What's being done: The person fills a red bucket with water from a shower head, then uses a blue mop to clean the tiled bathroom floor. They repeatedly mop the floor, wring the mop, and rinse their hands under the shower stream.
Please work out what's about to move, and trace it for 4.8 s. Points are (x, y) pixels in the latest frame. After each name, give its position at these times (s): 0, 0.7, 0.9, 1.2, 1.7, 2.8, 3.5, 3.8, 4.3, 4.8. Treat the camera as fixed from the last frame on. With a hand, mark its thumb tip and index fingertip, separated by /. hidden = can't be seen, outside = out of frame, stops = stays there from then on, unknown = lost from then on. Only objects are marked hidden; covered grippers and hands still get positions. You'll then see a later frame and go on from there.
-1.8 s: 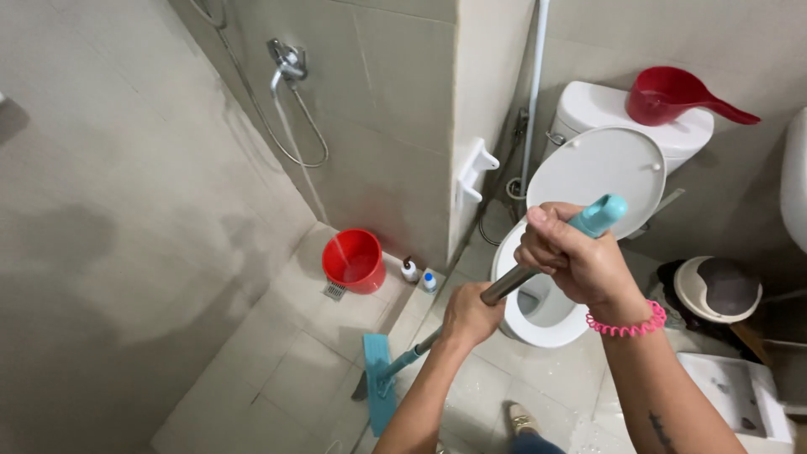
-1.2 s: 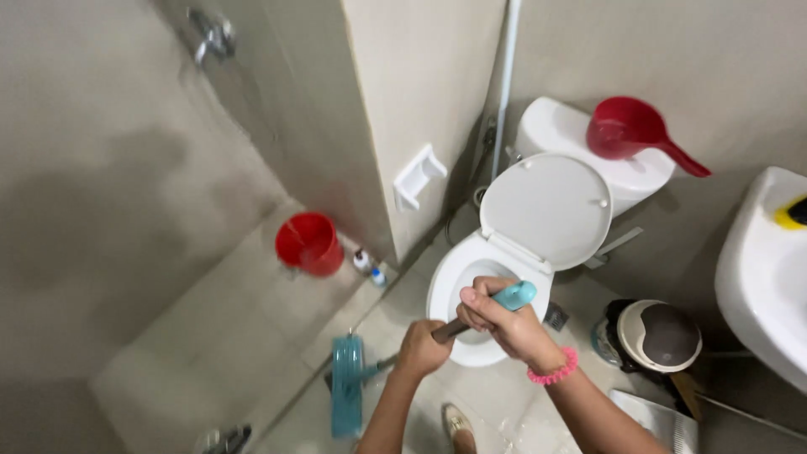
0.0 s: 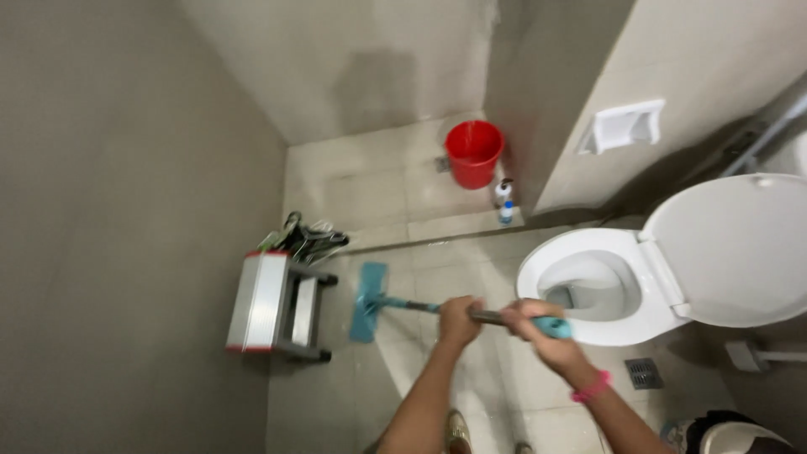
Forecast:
blue flat mop with metal handle: (432, 308) (570, 392) (495, 372) (403, 355) (379, 361) (422, 434) (560, 435) outside outside outside
left hand: (480, 302)/(473, 313) (665, 387)/(640, 398) (569, 378)/(573, 373) (462, 358)/(452, 370) (430, 360)/(419, 376) (465, 395)/(457, 395) (606, 402)/(600, 402) (670, 437)/(667, 425) (539, 438)/(531, 432) (607, 440)/(597, 428)
right hand: (511, 316)/(515, 332) (777, 422)/outside (682, 427)/outside (510, 409)/(516, 428) (458, 417)/(468, 430) outside outside outside outside outside

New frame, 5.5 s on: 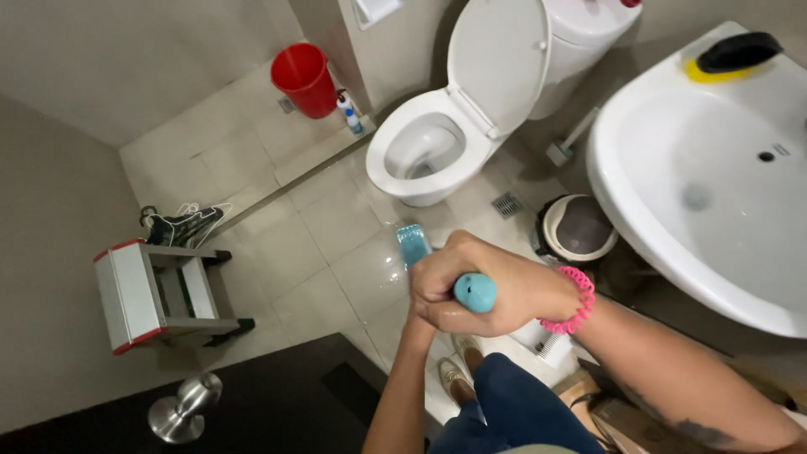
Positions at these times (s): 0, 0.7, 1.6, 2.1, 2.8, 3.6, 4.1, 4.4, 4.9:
blue flat mop with metal handle: (421, 267) (454, 346) (501, 418) outside (567, 359) (566, 310) (497, 299) (474, 280) (542, 242)
left hand: (463, 279)/(458, 275) (479, 310)/(477, 313) (526, 360)/(511, 357) (521, 394)/(512, 391) (560, 344)/(539, 350) (567, 314)/(549, 335) (511, 283)/(504, 306) (512, 272)/(497, 292) (577, 261)/(549, 276)
right hand: (433, 318)/(468, 306) (533, 389)/(561, 355) outside/(640, 446) outside outside (550, 357)/(567, 372) (540, 372)/(581, 384) (526, 337)/(545, 347) (542, 317)/(566, 332)

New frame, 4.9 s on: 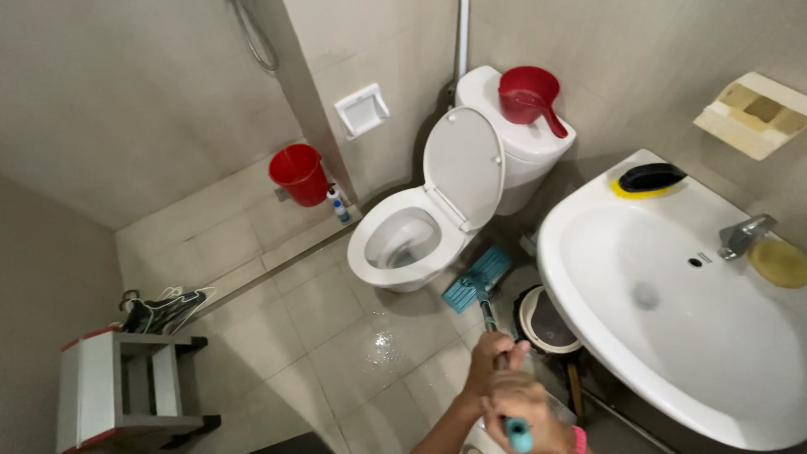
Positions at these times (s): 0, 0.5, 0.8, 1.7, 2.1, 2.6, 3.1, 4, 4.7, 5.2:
blue flat mop with metal handle: (490, 324) (511, 310) (511, 318) (521, 317) (434, 347) (370, 367) (426, 373) (210, 388) (222, 257) (270, 235)
left hand: (528, 344)/(504, 358) (542, 333)/(524, 342) (535, 355)/(520, 350) (577, 336)/(558, 337) (498, 372)/(484, 351) (424, 349)/(417, 345) (484, 326)/(477, 317) (258, 365)/(259, 384) (263, 245)/(267, 250) (317, 201)/(321, 216)
right hand: (484, 395)/(505, 410) (518, 355)/(520, 368) (514, 356)/(523, 375) (595, 325)/(597, 351) (485, 381)/(501, 392) (423, 368)/(428, 356) (420, 349)/(448, 354) (229, 400)/(256, 392) (238, 231)/(243, 232) (290, 170)/(300, 179)

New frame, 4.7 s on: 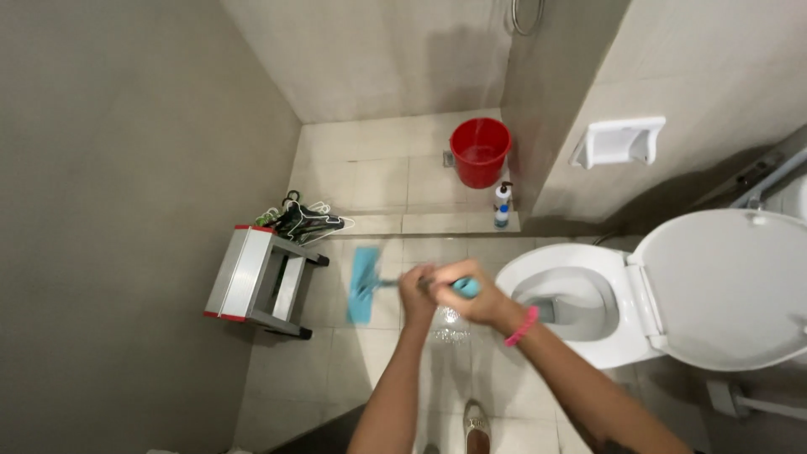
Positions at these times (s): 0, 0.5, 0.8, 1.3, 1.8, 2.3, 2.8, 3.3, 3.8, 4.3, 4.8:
blue flat mop with metal handle: (396, 282) (461, 300) (399, 343) (293, 378) (301, 379) (394, 350) (434, 308) (467, 329) (482, 453) outside outside
left hand: (435, 271)/(435, 275) (531, 276)/(522, 291) (468, 300)/(467, 310) (350, 329)/(348, 347) (350, 339)/(351, 357) (457, 308)/(449, 332) (490, 292)/(490, 289) (529, 332)/(523, 340) (561, 451)/(554, 443) outside outside
right hand: (435, 292)/(439, 295) (546, 268)/(554, 290) (483, 287)/(504, 312) (350, 340)/(368, 347) (345, 361)/(355, 371) (461, 326)/(484, 344) (494, 296)/(499, 308) (543, 368)/(540, 384) outside outside outside

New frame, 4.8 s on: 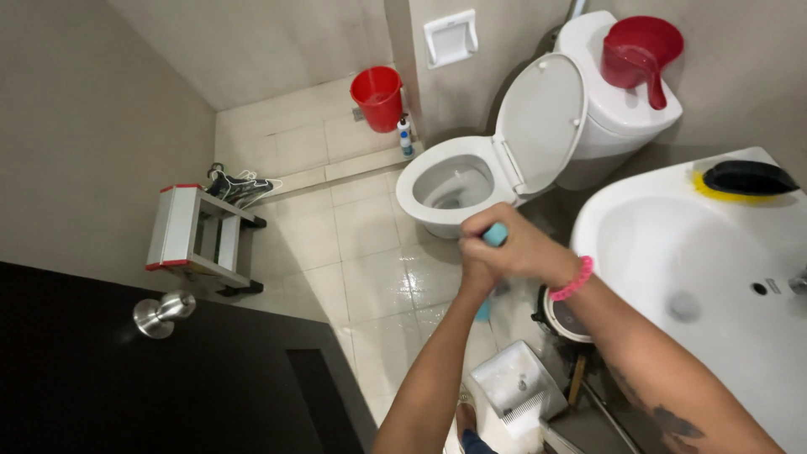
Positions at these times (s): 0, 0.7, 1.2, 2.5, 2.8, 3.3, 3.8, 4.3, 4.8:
blue flat mop with metal handle: (483, 288) (386, 369) (395, 384) (436, 404) (500, 339) (487, 366) (506, 338) (403, 335) (347, 316)
left hand: (507, 245)/(500, 240) (435, 344)/(439, 333) (455, 358)/(449, 353) (473, 385)/(466, 368) (506, 351)/(497, 352) (485, 366)/(477, 386) (507, 321)/(498, 343) (439, 337)/(431, 333) (406, 309)/(402, 312)
right hand: (464, 246)/(484, 248) (419, 397)/(433, 392) (409, 443)/(436, 432) outside (481, 430)/(506, 418) outside (454, 423)/(474, 426) (390, 416)/(416, 415) (360, 343)/(376, 347)

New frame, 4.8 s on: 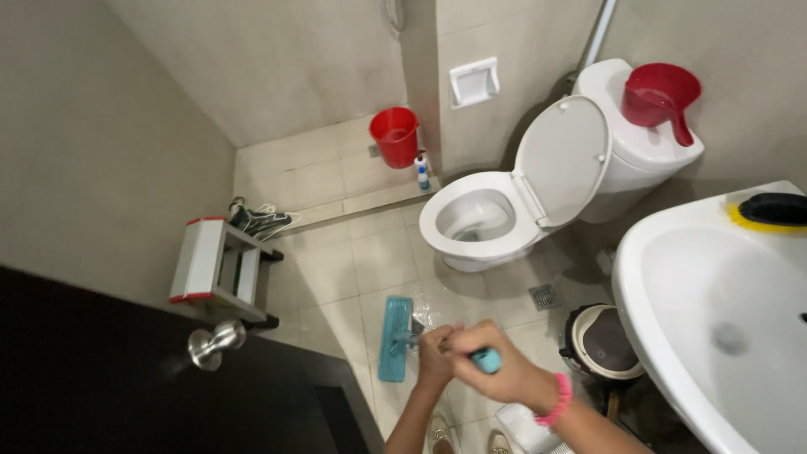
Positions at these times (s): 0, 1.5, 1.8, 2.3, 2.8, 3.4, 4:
blue flat mop with metal handle: (419, 340) (447, 321) (496, 296) (626, 231) (698, 166) (763, 165) (629, 186)
left hand: (466, 336)/(461, 340) (482, 331)/(477, 320) (547, 290)/(543, 285) (645, 240)/(639, 235) (710, 192)/(712, 171) (767, 131)/(787, 85) (537, 139)/(526, 106)
right hand: (454, 362)/(470, 367) (434, 316)/(435, 323) (532, 252)/(533, 269) (695, 143)/(677, 173) outside/(796, 97) outside (559, 147)/(589, 115)

